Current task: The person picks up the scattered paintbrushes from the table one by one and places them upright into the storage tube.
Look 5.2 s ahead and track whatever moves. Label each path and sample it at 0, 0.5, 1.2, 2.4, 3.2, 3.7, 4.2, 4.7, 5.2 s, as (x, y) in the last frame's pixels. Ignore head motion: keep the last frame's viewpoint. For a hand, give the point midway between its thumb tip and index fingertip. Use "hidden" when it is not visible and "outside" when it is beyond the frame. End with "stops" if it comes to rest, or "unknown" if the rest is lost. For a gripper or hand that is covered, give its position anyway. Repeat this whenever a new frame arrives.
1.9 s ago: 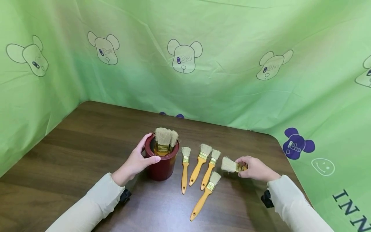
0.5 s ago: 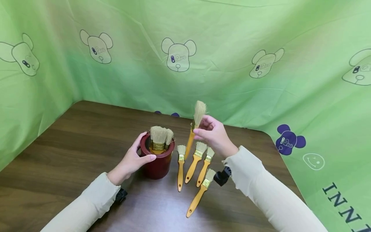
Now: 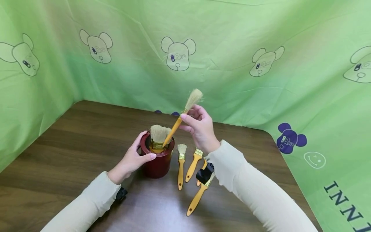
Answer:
wide paintbrush with orange handle: (181, 119) (167, 126) (160, 137) (154, 147) stops
paintbrush with orange handle: (202, 191) (202, 191) (202, 191) (202, 190) (216, 193) (223, 185) (223, 184) (221, 177) (209, 154)
right hand: (193, 111) (179, 117) (173, 130) (213, 176) (220, 187) (226, 178) (225, 183) (224, 174) (216, 149)

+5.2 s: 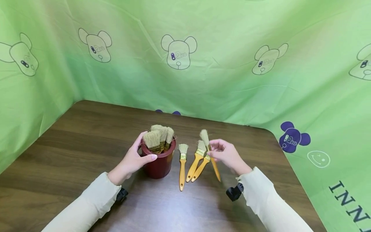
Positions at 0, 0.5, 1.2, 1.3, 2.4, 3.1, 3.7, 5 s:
paintbrush with orange handle: (210, 154) (201, 130) (185, 120) (184, 121) (172, 137) (165, 147) hidden hidden
narrow paintbrush with orange handle: (204, 164) (204, 164) (204, 164) (204, 164) (204, 164) (204, 164) (206, 163) (230, 169)
right hand: (218, 150) (211, 126) (198, 114) (196, 116) (184, 133) (196, 131) (219, 159) (235, 165)

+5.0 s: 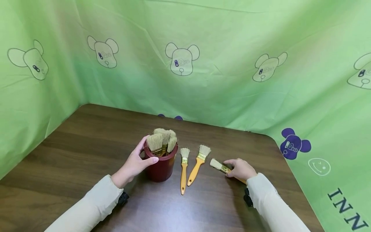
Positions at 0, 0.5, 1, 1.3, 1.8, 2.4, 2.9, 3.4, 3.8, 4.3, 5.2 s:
narrow paintbrush with orange handle: (231, 173) (231, 172) (230, 172) (229, 174) (229, 166) (222, 145) (216, 135) (205, 133) (190, 127) (178, 118) (164, 133)
right hand: (235, 169) (232, 170) (232, 172) (234, 173) (233, 165) (227, 142) (223, 129) (213, 125) (196, 119) (186, 109) (175, 124)

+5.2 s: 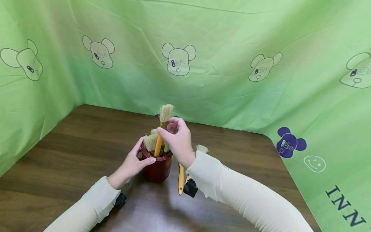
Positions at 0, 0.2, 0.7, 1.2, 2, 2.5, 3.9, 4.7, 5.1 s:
wide paintbrush with orange handle: (196, 164) (196, 164) (196, 164) (196, 164) (195, 164) (201, 169) (205, 168) (208, 159) (209, 154)
right hand: (172, 124) (171, 128) (172, 129) (201, 140) (207, 159) (209, 164) (207, 167) (210, 158) (212, 153)

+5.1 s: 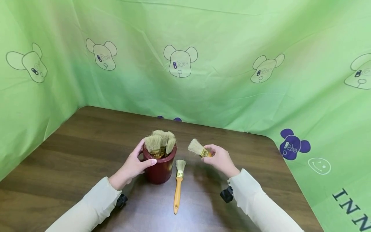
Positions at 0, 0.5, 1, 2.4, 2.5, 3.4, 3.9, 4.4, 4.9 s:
wide paintbrush with orange handle: (210, 155) (211, 146) (202, 134) (173, 127) (170, 129) (166, 139) hidden hidden hidden
right hand: (213, 154) (216, 141) (213, 130) (185, 120) (183, 121) (177, 130) (195, 138) (192, 172) (190, 177)

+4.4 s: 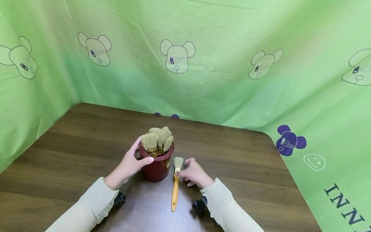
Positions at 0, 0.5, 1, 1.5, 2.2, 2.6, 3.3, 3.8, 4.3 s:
narrow paintbrush with orange handle: (176, 182) (176, 183) (190, 179) (196, 176) (197, 178) (197, 175) (198, 149) (199, 129) (195, 127)
right hand: (189, 170) (187, 174) (195, 176) (197, 178) (197, 179) (198, 176) (203, 144) (209, 122) (206, 121)

